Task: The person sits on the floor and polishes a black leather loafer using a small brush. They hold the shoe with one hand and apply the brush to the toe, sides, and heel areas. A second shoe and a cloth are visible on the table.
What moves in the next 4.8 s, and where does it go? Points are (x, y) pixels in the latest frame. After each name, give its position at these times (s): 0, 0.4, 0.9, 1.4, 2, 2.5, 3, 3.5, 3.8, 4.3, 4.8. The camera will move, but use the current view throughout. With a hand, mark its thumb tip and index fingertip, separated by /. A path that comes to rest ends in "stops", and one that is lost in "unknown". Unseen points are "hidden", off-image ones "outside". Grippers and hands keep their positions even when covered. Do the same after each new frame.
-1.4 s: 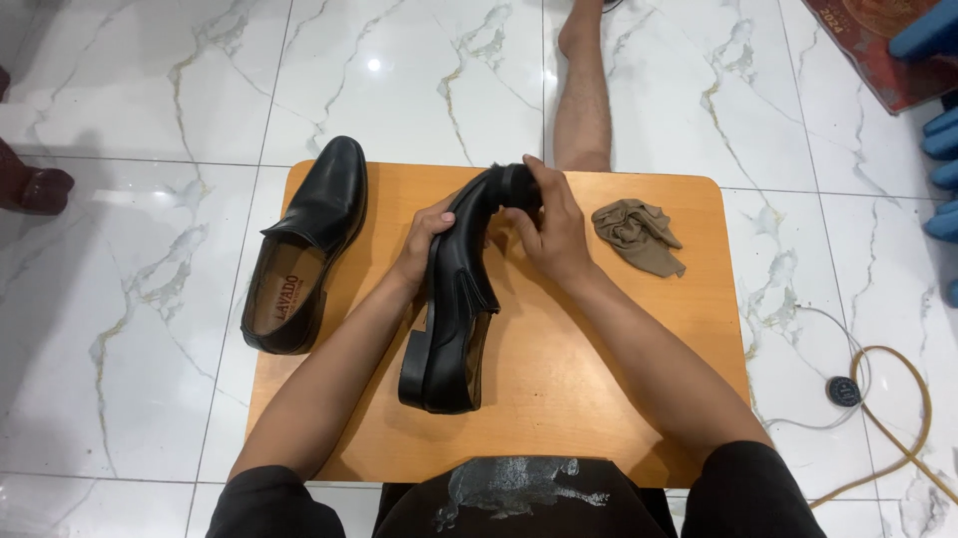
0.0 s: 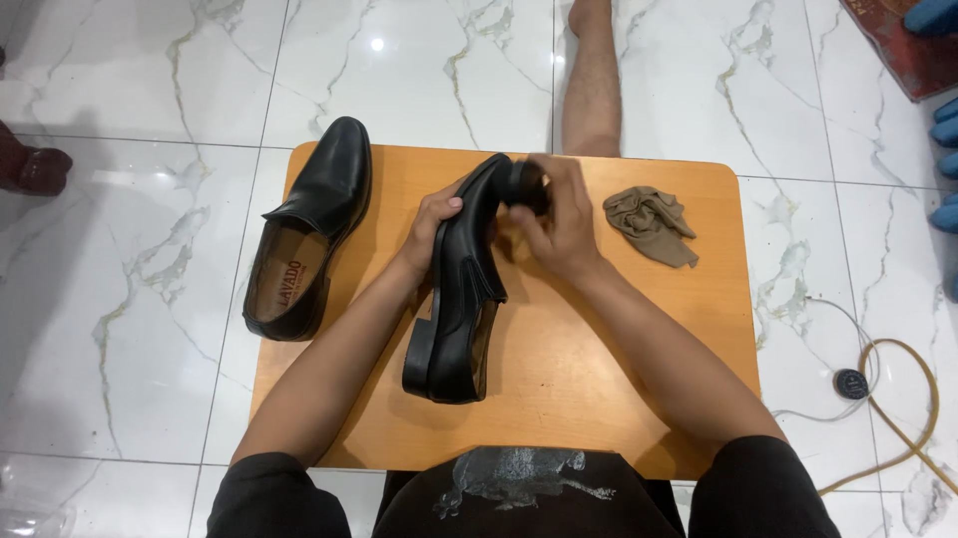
black leather loafer: (458, 279) (461, 277) (457, 274) (457, 279) (457, 278) (458, 269) (458, 264) (456, 257) (456, 256) (462, 258) (467, 259)
small round black brush: (524, 184) (518, 202) (517, 184) (511, 197) (515, 177) (509, 188) (495, 217) (493, 243) (492, 242) (498, 231) (509, 206)
left hand: (460, 204)/(491, 174) (458, 201)/(490, 173) (450, 200)/(484, 177) (456, 200)/(489, 171) (453, 200)/(486, 172) (451, 200)/(480, 159) (440, 215)/(456, 158) (439, 213)/(459, 144) (435, 215)/(456, 142) (439, 208)/(461, 156) (442, 211)/(460, 168)
right hand: (510, 211)/(528, 156) (498, 236)/(513, 178) (499, 213)/(516, 159) (495, 231)/(511, 166) (511, 199)/(529, 144) (495, 217)/(513, 151) (485, 243)/(490, 181) (495, 273)/(483, 200) (499, 274)/(487, 203) (503, 262)/(493, 194) (507, 231)/(509, 175)

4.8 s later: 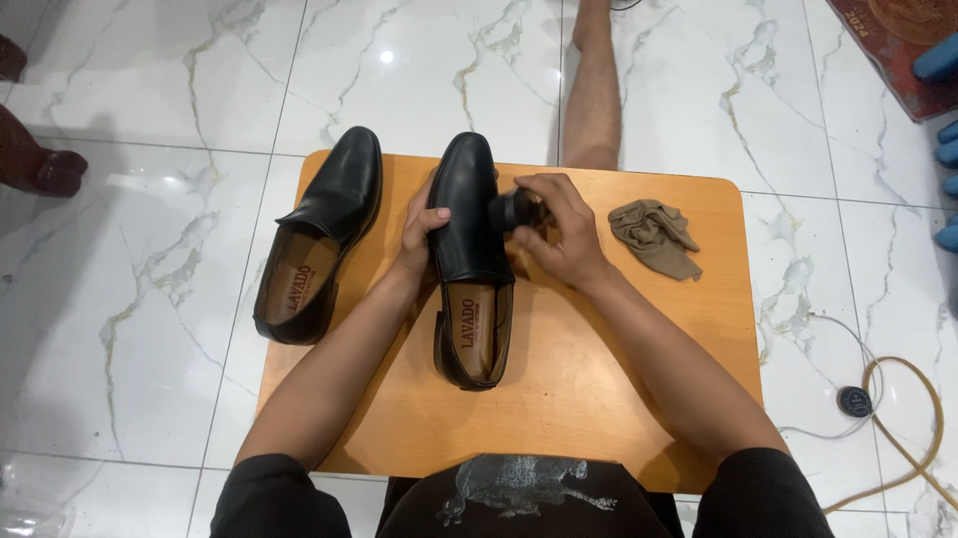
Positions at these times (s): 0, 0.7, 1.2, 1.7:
black leather loafer: (472, 262) (475, 269) (483, 280) (489, 288)
small round black brush: (515, 211) (504, 223) (534, 190) (529, 198)
left hand: (449, 214)/(467, 172) (473, 220)/(487, 180) (484, 232)/(500, 177) (491, 241)/(506, 174)
right hand: (512, 235)/(515, 180) (493, 259)/(503, 186) (524, 213)/(536, 159) (522, 226)/(531, 165)

